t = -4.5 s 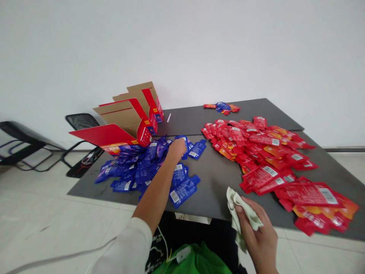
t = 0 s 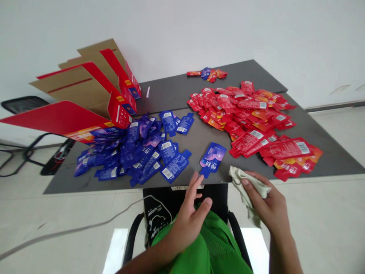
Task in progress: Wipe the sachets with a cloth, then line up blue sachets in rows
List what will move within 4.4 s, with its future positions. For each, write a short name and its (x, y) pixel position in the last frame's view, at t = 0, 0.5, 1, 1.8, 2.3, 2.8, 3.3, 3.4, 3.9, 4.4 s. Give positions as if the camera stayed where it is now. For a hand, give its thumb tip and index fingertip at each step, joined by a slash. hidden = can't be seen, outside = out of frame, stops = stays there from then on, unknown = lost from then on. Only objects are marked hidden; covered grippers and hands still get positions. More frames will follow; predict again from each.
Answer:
pale green cloth: (248, 190) (210, 165) (215, 140) (204, 165) (206, 161) (225, 149) (242, 174) stops
blue sachet: (213, 158) (216, 151) (211, 159) (214, 153) (214, 150) (211, 158) (217, 151) (214, 146) (184, 129) (178, 124)
left hand: (209, 198)/(204, 177) (208, 187)/(214, 179) (204, 186)/(210, 179) (205, 185)/(210, 180) (205, 185)/(210, 180) (214, 179)/(213, 171) (219, 164)/(211, 158) (211, 157)/(209, 160) (183, 122)/(185, 135) (179, 124)/(177, 127)
right hand: (244, 182)/(246, 175) (213, 168)/(208, 158) (220, 144)/(214, 134) (212, 168)/(203, 159) (212, 163)/(204, 152) (224, 149)/(224, 137) (240, 170)/(244, 162) (240, 170)/(243, 163) (240, 170)/(242, 163) (239, 171)/(240, 163)

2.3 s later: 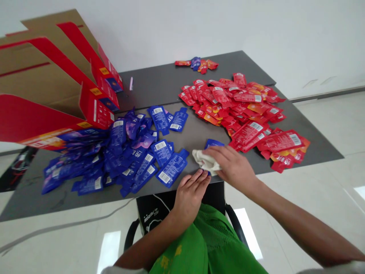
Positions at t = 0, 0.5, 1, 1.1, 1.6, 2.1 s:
pale green cloth: (206, 161) (227, 148) (243, 171) stops
blue sachet: (213, 148) (210, 156) (214, 148) (212, 143) (178, 127) (171, 121)
left hand: (206, 186)/(210, 179) (215, 178)/(214, 171) (218, 162)/(209, 157) (210, 155)/(208, 159) (177, 119)/(181, 134) (172, 121)/(169, 125)
right hand: (212, 162)/(204, 152) (225, 147)/(225, 135) (241, 167)/(243, 158) (241, 167)/(242, 158) stops

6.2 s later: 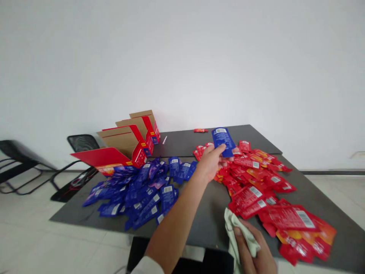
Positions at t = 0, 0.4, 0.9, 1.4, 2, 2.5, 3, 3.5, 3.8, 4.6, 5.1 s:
pale green cloth: hidden (242, 236) (241, 236) (230, 224) (213, 193) (211, 204) (207, 225) (229, 216) (245, 242) (250, 244) (248, 244)
blue sachet: (224, 142) (210, 224) (212, 223) (212, 220) (213, 219) (213, 222) (213, 212) (212, 216) (214, 216) (201, 215) (205, 215)
left hand: (226, 144)/(229, 146) (217, 234)/(215, 235) (208, 241)/(203, 217) (216, 266)/(221, 254) (211, 264)/(219, 259) (211, 263)/(218, 262) (210, 261)/(218, 261) (218, 255)/(220, 234) (214, 254)/(218, 233) (197, 194)/(198, 199) (207, 215)/(207, 201)

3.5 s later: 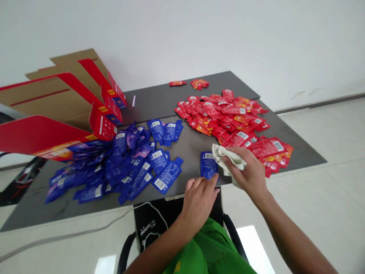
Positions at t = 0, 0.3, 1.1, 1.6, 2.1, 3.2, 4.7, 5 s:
pale green cloth: (228, 161) (239, 175) (242, 175) (240, 176) (202, 175) (203, 158) (218, 160) (224, 169)
blue sachet: (208, 165) (209, 164) (200, 167) (203, 166) (200, 160) (195, 152) (198, 152) (200, 146)
left hand: (217, 190)/(218, 177) (212, 190)/(214, 176) (193, 150)/(194, 155) (205, 166)/(202, 155) (206, 192)/(210, 186) (203, 175)/(203, 167) (204, 156)/(195, 149) (204, 155)/(199, 154)
right hand: (225, 159)/(225, 149) (236, 171)/(237, 163) (240, 169)/(240, 163) (237, 169)/(238, 163) (205, 177)/(197, 168) (199, 156)/(196, 150) (215, 157)/(218, 148) (220, 164)/(222, 157)

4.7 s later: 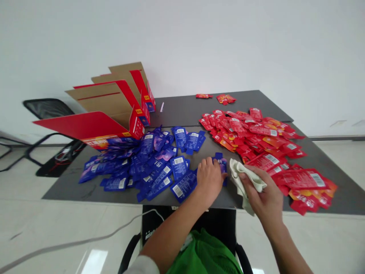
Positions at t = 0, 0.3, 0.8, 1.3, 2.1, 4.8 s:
pale green cloth: (244, 180) (248, 191) (249, 190) (249, 190) (249, 191) hidden
blue sachet: (220, 166) (222, 160) (212, 163) (182, 137) (182, 140) hidden
red sachet: (224, 100) (224, 100) (224, 100) (224, 100) (224, 100) (251, 91)
left hand: (225, 172)/(216, 162) (226, 171)/(220, 169) (213, 154)/(208, 156) (180, 128)/(177, 134) (181, 135)/(177, 133) (249, 92)/(251, 98)
right hand: (242, 176)/(245, 167) (245, 185)/(247, 177) (249, 184)/(250, 178) stops

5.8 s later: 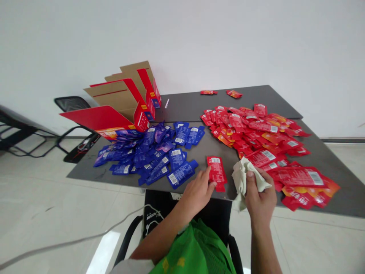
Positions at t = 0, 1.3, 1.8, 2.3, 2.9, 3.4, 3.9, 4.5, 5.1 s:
pale green cloth: (246, 180) (217, 159) (217, 150) (215, 160) (241, 192) (242, 191) (242, 191) (240, 191) (239, 195)
red sachet: (216, 171) (214, 169) (214, 166) (214, 169) (215, 164) (216, 160) (196, 147) (181, 132) (268, 148)
left hand: (213, 183)/(211, 168) (217, 200)/(223, 195) (217, 198)/(222, 195) (217, 199)/(222, 196) (228, 188)/(221, 168) (215, 174)/(215, 177) (197, 151)/(198, 161) (180, 131)/(183, 137) (258, 147)/(255, 156)
right hand: (250, 172)/(254, 170) (221, 162)/(214, 152) (222, 152)/(217, 144) (219, 163)/(214, 154) (240, 187)/(245, 182) (240, 187)/(245, 181) (239, 187)/(245, 182) (238, 187)/(242, 181) (237, 191)/(238, 183)

